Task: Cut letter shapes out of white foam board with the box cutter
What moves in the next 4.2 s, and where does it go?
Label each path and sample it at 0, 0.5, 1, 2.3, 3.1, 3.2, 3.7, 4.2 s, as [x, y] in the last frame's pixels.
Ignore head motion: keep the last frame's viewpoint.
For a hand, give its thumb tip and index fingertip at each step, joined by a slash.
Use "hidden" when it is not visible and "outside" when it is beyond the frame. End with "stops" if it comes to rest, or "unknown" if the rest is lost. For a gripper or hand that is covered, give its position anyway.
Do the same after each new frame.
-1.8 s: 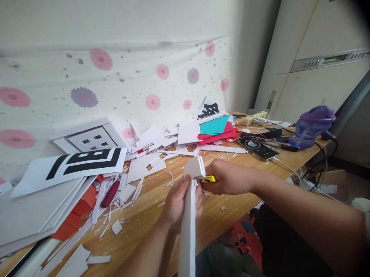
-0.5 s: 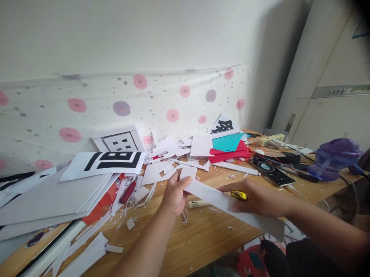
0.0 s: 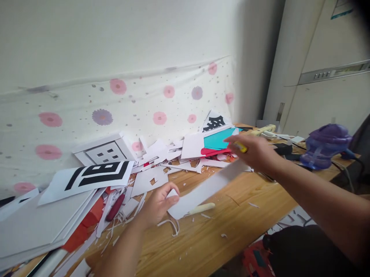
yellow and black box cutter: [241, 147] [214, 183] [227, 180] stops
white foam letter cutout: [209, 187] [168, 168] [170, 184] [134, 170] [197, 195] [216, 170] [239, 199] [203, 213]
white foam letter cutout: [209, 189] [175, 167] [175, 182] [136, 168] [203, 191] [221, 165] [235, 199] [200, 215]
cream multicolor pen: [201, 209] [201, 209] [201, 209] [198, 183] [205, 179] stops
left hand: [179, 196]/[179, 197] [163, 191]/[159, 192] [176, 204]/[179, 195] [153, 187]/[158, 183] [216, 249]/[229, 239] outside/[247, 249] [187, 188]/[185, 177] [175, 190]/[174, 181]
right hand: [229, 148]/[224, 146] [210, 191]/[208, 182] [170, 195]/[177, 192] [190, 221]/[183, 201] [195, 206]/[191, 185] [212, 179]/[210, 167] [235, 205]/[223, 176] [199, 229]/[199, 200]

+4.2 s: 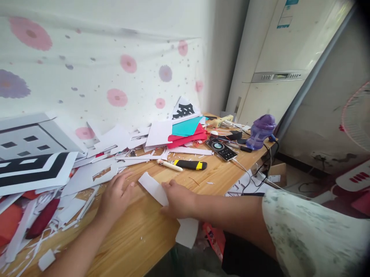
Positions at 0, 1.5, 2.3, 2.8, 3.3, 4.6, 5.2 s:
white foam letter cutout: [165, 200] [164, 202] [154, 200] [154, 198] [153, 197] [159, 207] [157, 204]
white foam letter cutout: [165, 202] [148, 191] stops
left hand: [133, 182]/[134, 173] [138, 186]/[138, 176] [135, 183]/[135, 178] [135, 189]/[137, 178] [138, 191]/[140, 177] [138, 186]/[139, 176] [138, 187]/[140, 176]
right hand: [158, 217]/[161, 188] [186, 206]/[179, 194] [169, 237]/[162, 249] unknown

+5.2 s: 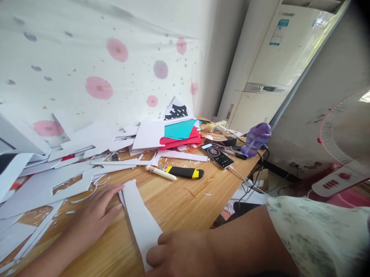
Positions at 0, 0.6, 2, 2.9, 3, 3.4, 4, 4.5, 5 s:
right hand: outside outside [223, 148]/[218, 147] [233, 153]/[229, 154] [234, 153]/[230, 154] [231, 153]/[228, 154] [191, 195]/[189, 198] [182, 197]/[187, 205] [188, 196]/[188, 203]

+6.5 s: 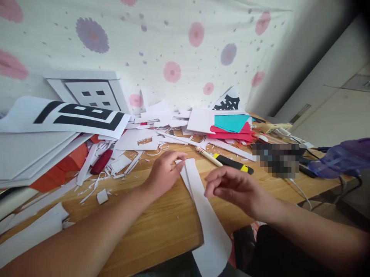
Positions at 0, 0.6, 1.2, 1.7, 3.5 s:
white foam letter cutout: [206, 215] [206, 215] [200, 201] [202, 195] [226, 162]
left hand: [184, 163]/[187, 159] [198, 175]/[189, 167] [173, 167]/[178, 165] [174, 157]/[178, 161] [162, 170]/[165, 176]
right hand: [214, 191]/[207, 184] [223, 195]/[202, 170] outside/[207, 256] [221, 268]/[216, 260] [245, 186]/[226, 175]

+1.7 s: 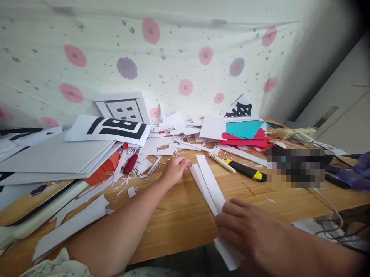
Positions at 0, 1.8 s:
white foam letter cutout: [215, 194] [239, 166]
left hand: [189, 160]/[193, 164] [179, 171]/[182, 176]
right hand: [234, 257]/[228, 249] [259, 190]/[239, 179]

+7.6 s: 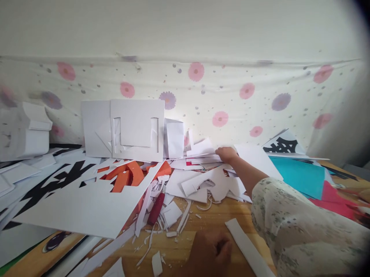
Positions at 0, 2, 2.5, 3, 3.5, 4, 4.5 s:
long white foam strip: [254, 155] [269, 21] hidden hidden outside outside outside
left hand: [225, 248]/[230, 256] [159, 193]/[150, 173] [218, 222]/[207, 205] [264, 234]/[257, 233] [247, 212]/[246, 214] [240, 234]/[240, 228] [242, 238]/[243, 228]

